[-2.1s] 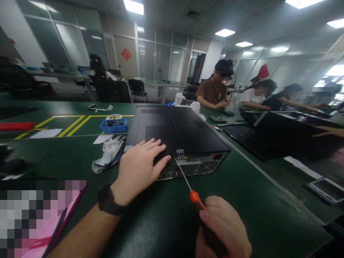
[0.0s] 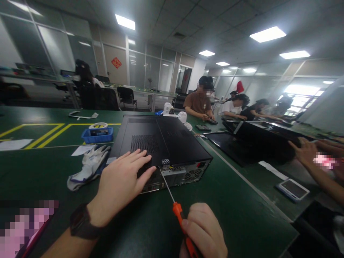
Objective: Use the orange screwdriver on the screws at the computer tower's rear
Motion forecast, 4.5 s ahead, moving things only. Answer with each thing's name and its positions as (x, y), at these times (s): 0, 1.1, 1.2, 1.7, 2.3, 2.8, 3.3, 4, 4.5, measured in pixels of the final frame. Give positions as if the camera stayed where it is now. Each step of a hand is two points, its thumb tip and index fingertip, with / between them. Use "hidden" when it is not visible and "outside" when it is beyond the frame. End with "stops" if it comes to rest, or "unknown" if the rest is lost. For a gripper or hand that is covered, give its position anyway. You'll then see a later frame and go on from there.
right hand: (190, 243)/(182, 226) (190, 253)/(180, 221) (189, 250)/(180, 222) (190, 253)/(179, 225) (196, 238)/(189, 226) (193, 239)/(185, 224) (194, 233)/(184, 227) (188, 254)/(178, 232) (188, 254)/(179, 240)

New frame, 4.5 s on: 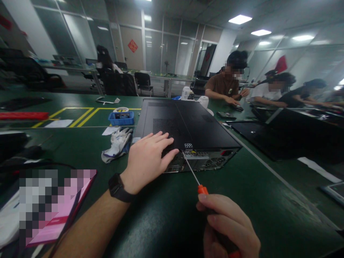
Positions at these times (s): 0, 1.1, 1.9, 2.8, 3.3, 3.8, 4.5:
right hand: (220, 237)/(207, 222) (215, 234)/(208, 209) (207, 224)/(201, 219) (213, 216)/(208, 210) (213, 220)/(209, 212) (229, 245)/(213, 209) (217, 251)/(201, 208)

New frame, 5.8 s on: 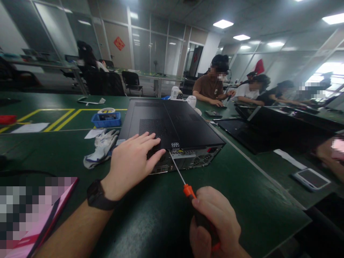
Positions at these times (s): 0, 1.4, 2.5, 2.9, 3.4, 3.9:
orange and black screwdriver: (189, 191) (187, 191) (188, 191) (190, 190) (184, 197) (189, 193)
right hand: (207, 230)/(195, 205) (192, 233)/(184, 204) (201, 223)/(193, 205) (204, 228)/(193, 205) (186, 227)/(181, 210) (200, 230)/(200, 208)

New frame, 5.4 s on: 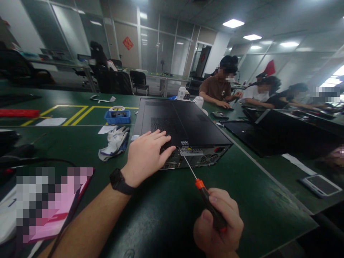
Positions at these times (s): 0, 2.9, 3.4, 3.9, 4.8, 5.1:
orange and black screwdriver: (200, 185) hidden hidden (206, 179) (202, 183) (201, 184)

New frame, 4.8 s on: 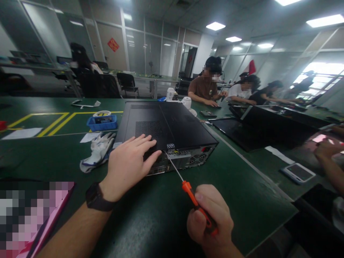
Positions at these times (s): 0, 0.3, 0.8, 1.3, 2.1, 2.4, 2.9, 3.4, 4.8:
right hand: (199, 213)/(197, 198) (201, 217)/(198, 202) (196, 217)/(194, 205) (197, 228)/(192, 203) (198, 221)/(196, 201) (199, 214)/(197, 202) stops

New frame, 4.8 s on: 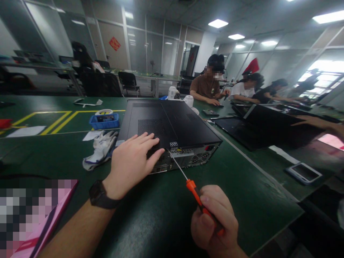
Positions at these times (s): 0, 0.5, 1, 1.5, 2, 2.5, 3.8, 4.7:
right hand: (205, 212)/(202, 201) (206, 219)/(200, 201) (207, 221)/(203, 200) (201, 213)/(204, 199) (202, 211)/(203, 198) (198, 216)/(198, 201) (200, 215)/(202, 201) (200, 207)/(207, 198)

